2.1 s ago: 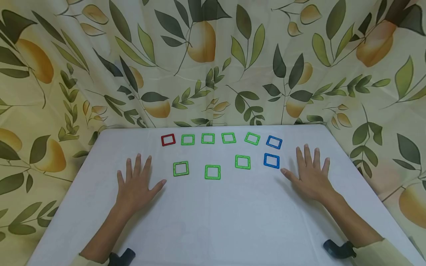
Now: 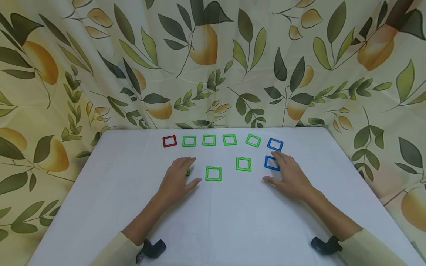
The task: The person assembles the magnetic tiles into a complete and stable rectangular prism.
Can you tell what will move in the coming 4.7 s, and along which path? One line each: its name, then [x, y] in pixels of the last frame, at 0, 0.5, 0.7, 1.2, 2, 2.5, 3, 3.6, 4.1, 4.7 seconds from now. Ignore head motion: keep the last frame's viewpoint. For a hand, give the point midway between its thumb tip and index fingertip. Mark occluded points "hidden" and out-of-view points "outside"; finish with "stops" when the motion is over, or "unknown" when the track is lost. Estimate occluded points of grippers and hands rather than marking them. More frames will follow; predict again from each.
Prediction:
green square magnetic tile: [214, 174] [214, 174] [214, 174] [214, 174] [214, 173] [214, 170] [216, 167] [218, 167] [220, 165] [220, 164]
green square magnetic tile: [244, 164] [244, 164] [244, 164] [244, 164] [244, 164] [241, 166] [240, 166] [236, 166] stops
left hand: [205, 169] [212, 169] [217, 170] [221, 174] [221, 172] [222, 169] [224, 167] [226, 165] [227, 164] [228, 162]
right hand: [275, 165] [266, 165] [263, 165] [258, 164] [253, 165] [251, 165] [249, 166] [245, 165] stops

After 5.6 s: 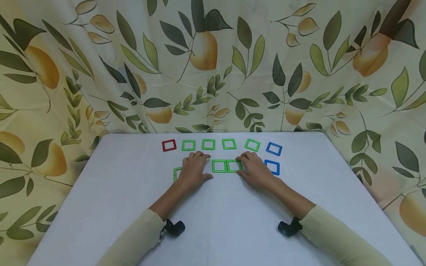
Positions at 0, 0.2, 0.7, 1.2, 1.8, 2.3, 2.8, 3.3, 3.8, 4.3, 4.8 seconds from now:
dark-edged green square magnetic tile: [178, 174] [178, 174] [178, 174] [178, 174] [180, 174] [182, 173] [187, 168] [195, 163] [201, 163] [206, 162] [208, 163]
left hand: [219, 166] [215, 167] [201, 168] [195, 173] [190, 175] [192, 174] [198, 169] [205, 164] [209, 164] [213, 163] [215, 163]

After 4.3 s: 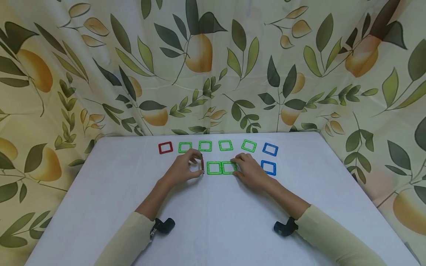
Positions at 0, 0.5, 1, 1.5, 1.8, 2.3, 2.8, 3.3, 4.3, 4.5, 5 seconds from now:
right hand: [239, 166] [238, 166] [238, 166] [238, 166] [238, 166] [238, 166] [238, 166] [237, 166] [242, 165] [244, 164] [254, 164]

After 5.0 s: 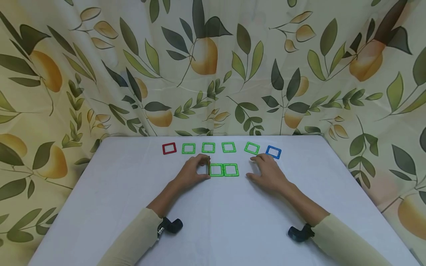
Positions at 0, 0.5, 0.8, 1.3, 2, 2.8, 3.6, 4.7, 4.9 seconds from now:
right hand: [256, 166] [265, 167] [268, 168] [273, 169] [278, 170] [282, 170] [281, 170] stops

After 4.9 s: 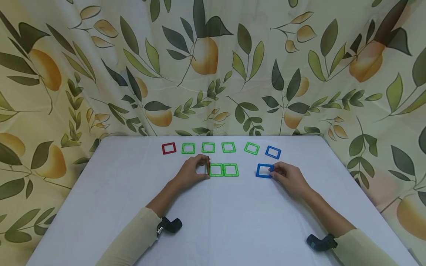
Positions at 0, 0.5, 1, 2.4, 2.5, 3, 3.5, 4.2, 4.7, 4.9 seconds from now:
blue square magnetic tile: [265, 171] [261, 171] [256, 170] [240, 170] [239, 170] [234, 170] [230, 170] [226, 170] [223, 169] [221, 170]
right hand: [278, 171] [275, 171] [270, 171] [252, 171] [251, 170] [248, 170] [243, 171] [238, 171] [235, 170] [234, 170]

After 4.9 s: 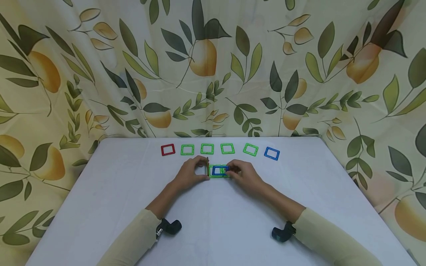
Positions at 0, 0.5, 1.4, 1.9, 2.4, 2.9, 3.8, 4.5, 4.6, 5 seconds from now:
right hand: [233, 171] [230, 171] [230, 172] [230, 172] [230, 172] [234, 171] [258, 160] [273, 156] [274, 155] [280, 154]

